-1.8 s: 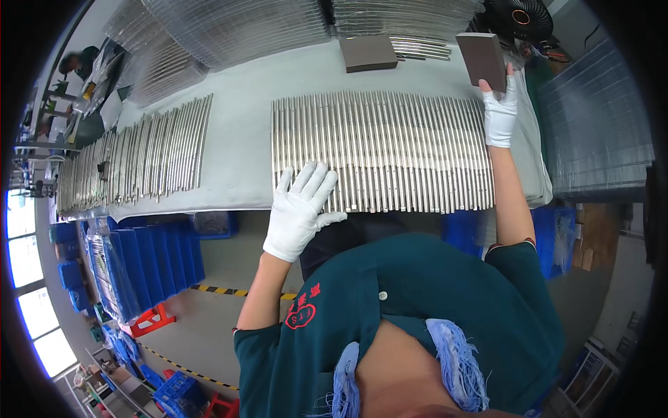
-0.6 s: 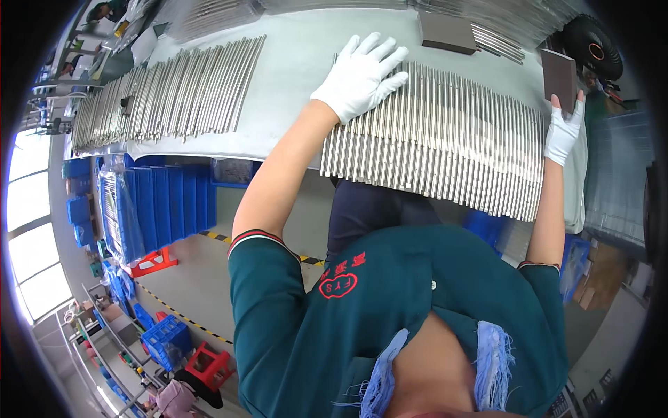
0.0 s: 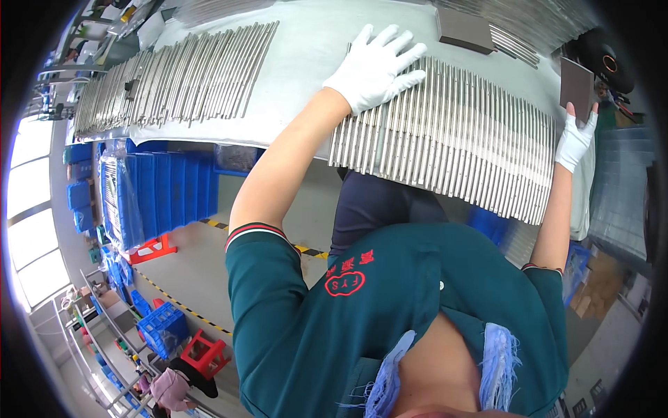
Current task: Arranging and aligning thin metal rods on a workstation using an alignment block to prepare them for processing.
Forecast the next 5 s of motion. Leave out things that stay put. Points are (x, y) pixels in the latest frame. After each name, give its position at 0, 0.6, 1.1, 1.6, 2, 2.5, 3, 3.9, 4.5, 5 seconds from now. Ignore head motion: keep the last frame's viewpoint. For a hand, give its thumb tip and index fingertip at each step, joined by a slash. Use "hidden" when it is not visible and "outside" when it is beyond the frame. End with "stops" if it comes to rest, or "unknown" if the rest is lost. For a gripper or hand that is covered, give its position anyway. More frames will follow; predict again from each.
dark brown block: (577, 89) (577, 91) (593, 102) (590, 99) (592, 101) (591, 104) (585, 100) (577, 109) stops
row of thin metal rods: (444, 131) (443, 133) (440, 132) (446, 134) (451, 137) (447, 136) (439, 137) (456, 140) (451, 142) (450, 138)
left hand: (419, 77)/(419, 46) (422, 67)/(425, 35) (429, 80)/(434, 52) (463, 96)/(469, 66) (437, 84)/(442, 49) (509, 119)/(516, 87) (476, 110)/(483, 76) (531, 142)/(542, 115) (494, 127)/(504, 98) (528, 146)/(540, 120)
right hand: (568, 102)/(591, 102) (570, 102)/(593, 104) (582, 110)/(602, 120) (579, 106)/(602, 117) (581, 108)/(603, 119) (581, 109)/(602, 119) (577, 105)/(600, 112) (569, 104)/(599, 107) stops

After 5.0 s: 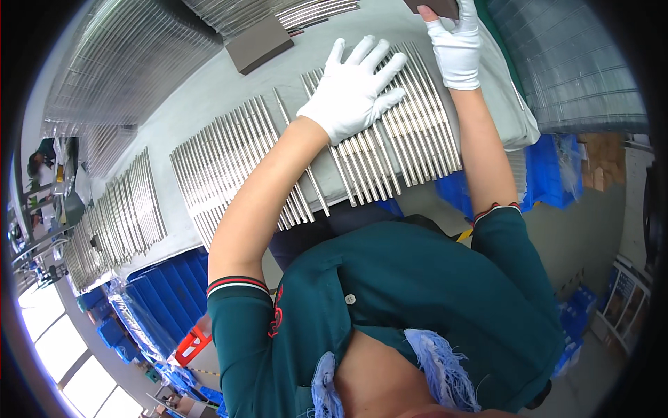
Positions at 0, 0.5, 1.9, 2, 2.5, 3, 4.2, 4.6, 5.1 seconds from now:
dark brown block: (432, 7) (453, 7) outside outside outside outside stops
row of thin metal rods: (313, 148) (325, 141) (295, 151) (295, 151) (302, 150) (295, 154) (304, 148) (301, 153) (296, 153)
left hand: (400, 94)/(398, 56) (411, 99)/(409, 64) (429, 204)/(423, 144) (431, 211)/(424, 146) (451, 210)/(446, 137) (440, 213)/(438, 142) (413, 209)/(412, 146) (389, 216)/(384, 155) (360, 221)/(343, 159)
right hand: (422, 11)/outside (437, 7)/outside (419, 11)/outside (417, 11)/outside (416, 13)/outside (420, 12)/outside stops

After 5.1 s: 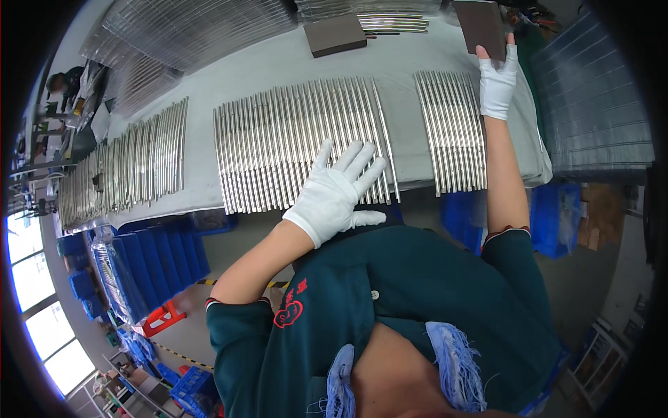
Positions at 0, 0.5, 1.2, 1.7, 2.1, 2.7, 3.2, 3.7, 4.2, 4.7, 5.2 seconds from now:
left hand: (385, 218)/(383, 157) (418, 224)/(431, 167) (399, 219)/(411, 171) (361, 213)/(353, 157) (379, 217)/(381, 161) (368, 222)/(368, 165) (399, 223)/(409, 169) (332, 212)/(310, 153) (373, 215)/(367, 154) (336, 213)/(322, 159) (351, 202)/(343, 152)

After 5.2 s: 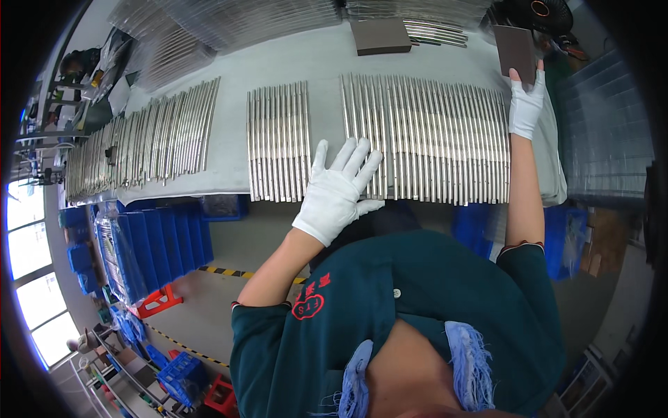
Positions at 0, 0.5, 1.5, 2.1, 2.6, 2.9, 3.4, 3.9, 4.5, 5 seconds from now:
dark brown block: (516, 53) (515, 53) (516, 52) (507, 51) (380, 115) (395, 109) (402, 106) (408, 107) (510, 48) (322, 59)
left hand: (378, 202)/(377, 151) (374, 196)/(387, 154) (371, 185)/(388, 163) (372, 193)/(388, 171) (394, 210)/(391, 181) (400, 208)/(389, 184) (400, 208)/(393, 182) (399, 210)/(394, 183) (386, 214)/(392, 172) (391, 209)/(385, 151)
right hand: (510, 68)/(537, 60) (509, 68)/(537, 59) (510, 68)/(537, 60) (503, 68)/(528, 53) (413, 128)/(389, 93) (423, 121)/(399, 87) (429, 119)/(406, 84) (429, 117)/(404, 82) (510, 69)/(524, 46) (340, 67)/(329, 37)

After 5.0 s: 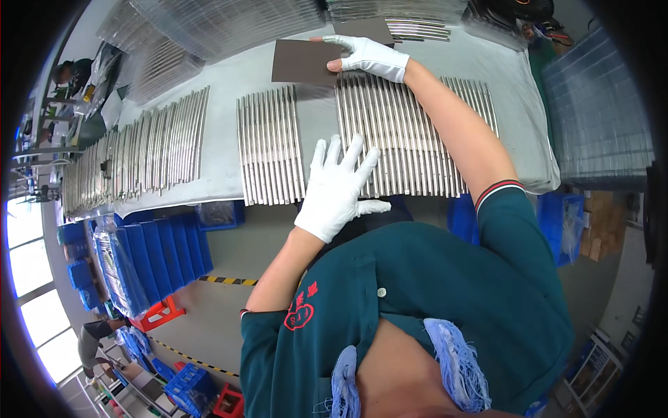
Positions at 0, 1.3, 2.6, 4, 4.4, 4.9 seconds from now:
dark brown block: (306, 63) (451, 11) (496, 38) (491, 38) stops
row of thin metal rods: (374, 136) (371, 138) (357, 135) (381, 132) (380, 134) (385, 136)
left hand: (383, 205)/(373, 148) (336, 207)/(304, 153) (341, 207)/(306, 147) (317, 176)/(280, 135) (304, 107)/(298, 87) (313, 86)/(310, 85)
right hand: (324, 69)/(312, 41) (465, 31)/(467, 12) (496, 51)/(516, 41) (492, 51)/(513, 39) stops

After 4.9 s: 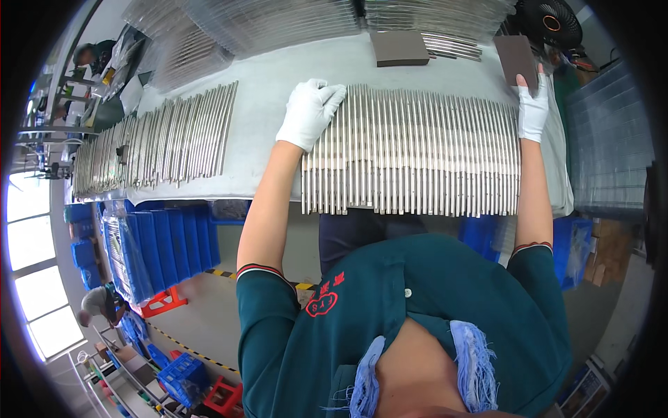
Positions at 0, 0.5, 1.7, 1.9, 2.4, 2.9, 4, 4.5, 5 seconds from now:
dark brown block: (517, 61) (515, 61) (510, 57) (520, 59) (526, 60) (492, 54) (523, 63) stops
left hand: (344, 93)/(341, 90) (368, 88)/(362, 86) (418, 219)/(428, 171) (459, 227)/(476, 183) (470, 214)/(486, 182) (473, 218)/(488, 187) (362, 226)/(347, 163) (351, 222)/(331, 161) (349, 218)/(329, 163)
right hand: (517, 74)/(537, 65) (516, 73)/(535, 64) (510, 71)/(531, 63) (520, 71)/(537, 66) (525, 71)/(542, 69) (494, 74)/(518, 56) (523, 74)/(543, 68) stops

